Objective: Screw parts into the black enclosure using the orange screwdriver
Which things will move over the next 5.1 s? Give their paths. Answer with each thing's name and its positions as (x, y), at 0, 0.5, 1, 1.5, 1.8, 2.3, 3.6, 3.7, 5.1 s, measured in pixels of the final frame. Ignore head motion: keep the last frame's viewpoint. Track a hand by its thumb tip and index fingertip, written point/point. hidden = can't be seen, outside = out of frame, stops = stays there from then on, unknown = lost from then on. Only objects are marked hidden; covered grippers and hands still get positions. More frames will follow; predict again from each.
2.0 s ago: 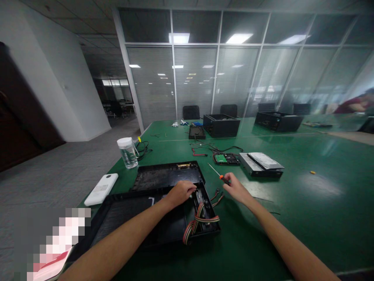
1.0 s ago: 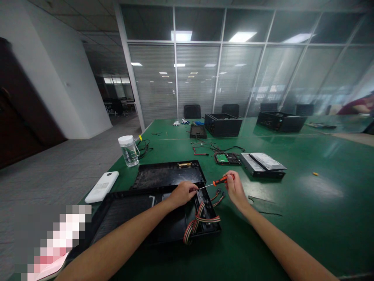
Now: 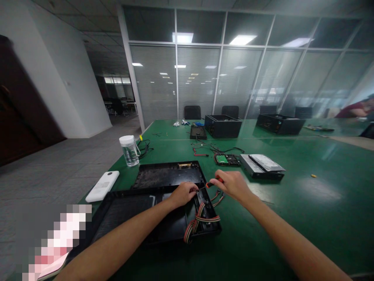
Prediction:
orange and black screwdriver: (208, 186) (202, 178) (205, 180) (237, 161) (245, 171) (211, 251) hidden hidden (233, 178)
black enclosure panel with ribbon cables: (154, 219) (154, 219) (154, 219) (154, 219) (154, 219) (152, 218) (157, 177) (158, 181) (161, 177)
black enclosure panel with gold-colored board: (168, 176) (168, 176) (168, 176) (168, 176) (168, 176) (171, 175) (156, 223) (157, 225) (161, 218)
left hand: (195, 193)/(199, 193) (195, 193)/(198, 193) (195, 193)/(198, 193) (197, 189)/(199, 191) (186, 199)/(186, 200) (181, 176)/(179, 177) (163, 269)/(163, 271) (163, 272)/(164, 272) (198, 199)/(199, 200)
right hand: (213, 179)/(216, 180) (202, 174)/(203, 168) (203, 172)/(215, 176) (240, 169)/(236, 170) (238, 172)/(237, 179) (220, 256)/(212, 237) (205, 189)/(199, 184) (212, 190)/(203, 182) (230, 182)/(227, 179)

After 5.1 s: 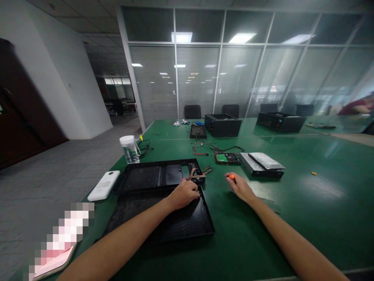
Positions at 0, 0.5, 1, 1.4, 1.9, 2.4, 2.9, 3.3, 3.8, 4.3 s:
orange and black screwdriver: (232, 176) (231, 178) (226, 168) (218, 182) (215, 187) (205, 181) (202, 179) (202, 180) (203, 179) (207, 179)
left hand: (197, 197)/(199, 198) (199, 193)/(200, 196) (199, 195)/(200, 198) (198, 195)/(200, 187) (197, 194)/(201, 187) stops
right hand: (229, 180)/(226, 177) (228, 181)/(225, 179) (232, 177)/(232, 172) (230, 175)/(228, 178) (226, 180)/(225, 182) (206, 175)/(209, 172) (200, 165)/(206, 169) (202, 167)/(208, 169) (206, 166)/(208, 170) (209, 167)/(211, 172)

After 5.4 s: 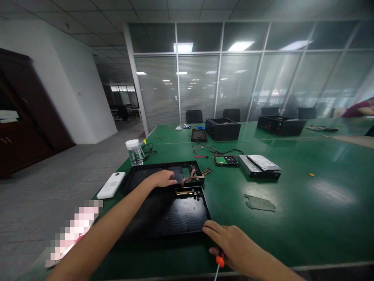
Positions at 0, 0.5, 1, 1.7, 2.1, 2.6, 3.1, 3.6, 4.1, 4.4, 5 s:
orange and black screwdriver: (220, 261) (219, 235) (218, 208) (216, 183) (211, 185) (213, 182) (214, 182) (215, 179) (216, 177) (213, 165) (211, 183)
black enclosure panel with ribbon cables: (162, 174) (163, 174) (161, 211) (157, 213) stops
black enclosure panel with gold-colored board: (159, 215) (168, 216) (170, 174) stops
left hand: (176, 184)/(174, 181) (171, 190)/(172, 188) (164, 244)/(165, 243) (177, 211)/(178, 200) (185, 205)/(184, 206) (197, 188)/(198, 190) (195, 189)/(200, 188) (197, 190)/(198, 191) stops
right hand: (216, 247)/(205, 235) (220, 229)/(216, 228) (204, 192)/(200, 182) (213, 182)/(212, 184) (206, 186)/(206, 187) (209, 182)/(209, 184) (209, 182)/(209, 185) (212, 179)/(212, 182) (213, 179)/(214, 180) (217, 176)/(218, 172) (218, 175)/(219, 178)

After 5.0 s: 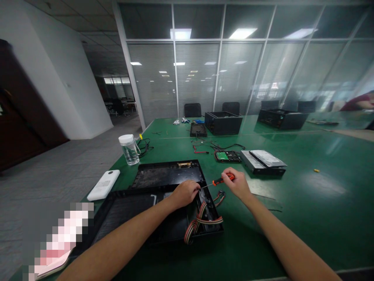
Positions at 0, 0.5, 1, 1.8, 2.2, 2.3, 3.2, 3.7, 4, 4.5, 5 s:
orange and black screwdriver: (214, 183) (212, 185) (201, 183) (202, 180) (228, 169) (235, 157) (233, 265) (227, 245) (224, 216) (220, 187) (228, 176)
black enclosure panel with ribbon cables: (154, 217) (154, 217) (154, 217) (154, 217) (154, 217) (154, 217) (154, 217) (166, 213) (163, 197) (159, 176) (159, 176)
black enclosure panel with gold-colored board: (167, 174) (167, 174) (167, 174) (167, 174) (167, 174) (167, 174) (169, 174) (169, 171) (164, 188) (155, 218) (158, 216)
left hand: (198, 192)/(200, 192) (198, 193)/(200, 192) (197, 192)/(199, 192) (197, 192)/(199, 192) (196, 192)/(199, 192) (197, 192)/(200, 192) (180, 180)/(176, 181) (172, 185)/(173, 181) (167, 218)/(168, 215) (160, 252)/(163, 250) (192, 197)/(192, 196)
right hand: (223, 175)/(224, 178) (217, 180)/(219, 182) (195, 174)/(206, 173) (200, 172)/(208, 173) (233, 162)/(229, 171) (241, 161)/(234, 168) (227, 257)/(220, 241) (227, 236)/(226, 231) (207, 194)/(212, 191) (221, 181)/(216, 176) (227, 176)/(224, 176)

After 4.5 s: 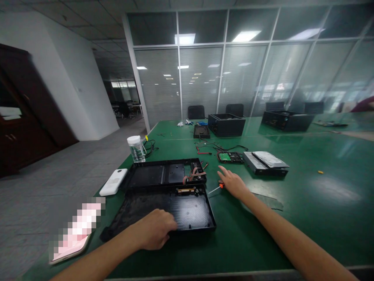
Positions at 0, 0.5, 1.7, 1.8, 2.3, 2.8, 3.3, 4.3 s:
orange and black screwdriver: (221, 186) (230, 176) (227, 176) (227, 176) (227, 176) (224, 175) (224, 178) (215, 183)
left hand: (166, 239)/(169, 238) (196, 194)/(196, 193) (194, 196)/(194, 197) (196, 192)/(197, 194) (202, 191)/(200, 194) (202, 192)/(201, 193) (201, 192)/(204, 192) (200, 193)/(203, 188)
right hand: (223, 180)/(218, 175) (228, 176)/(226, 175) (224, 175)/(224, 177) (223, 175)/(225, 179) (223, 175)/(227, 182) (221, 177)/(224, 179) (231, 167)/(230, 170) (224, 173)/(223, 177)

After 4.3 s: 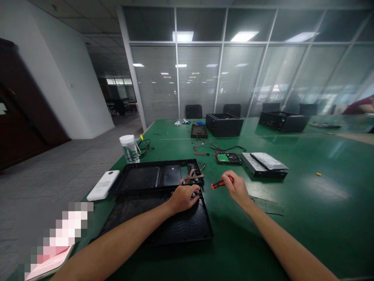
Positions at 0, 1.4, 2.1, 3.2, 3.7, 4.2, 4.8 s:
orange and black screwdriver: (214, 187) (204, 180) (223, 180) (229, 280) (205, 216) (215, 198) (224, 181)
black enclosure panel with ribbon cables: (159, 176) (159, 176) (159, 176) (158, 176) (156, 174) (160, 222) (151, 216)
black enclosure panel with gold-colored board: (157, 219) (157, 219) (157, 219) (157, 230) (164, 205) (168, 174) (168, 174)
left hand: (197, 197)/(200, 193) (197, 199)/(199, 193) (197, 198)/(199, 195) (167, 194)/(165, 189) (171, 197)/(171, 192) (166, 269)/(170, 268) (171, 198)/(173, 197)
right hand: (223, 176)/(222, 180) (202, 177)/(207, 176) (232, 171)/(231, 176) (224, 263)/(221, 265) (207, 218)/(203, 214) (214, 186)/(211, 182) (221, 182)/(217, 181)

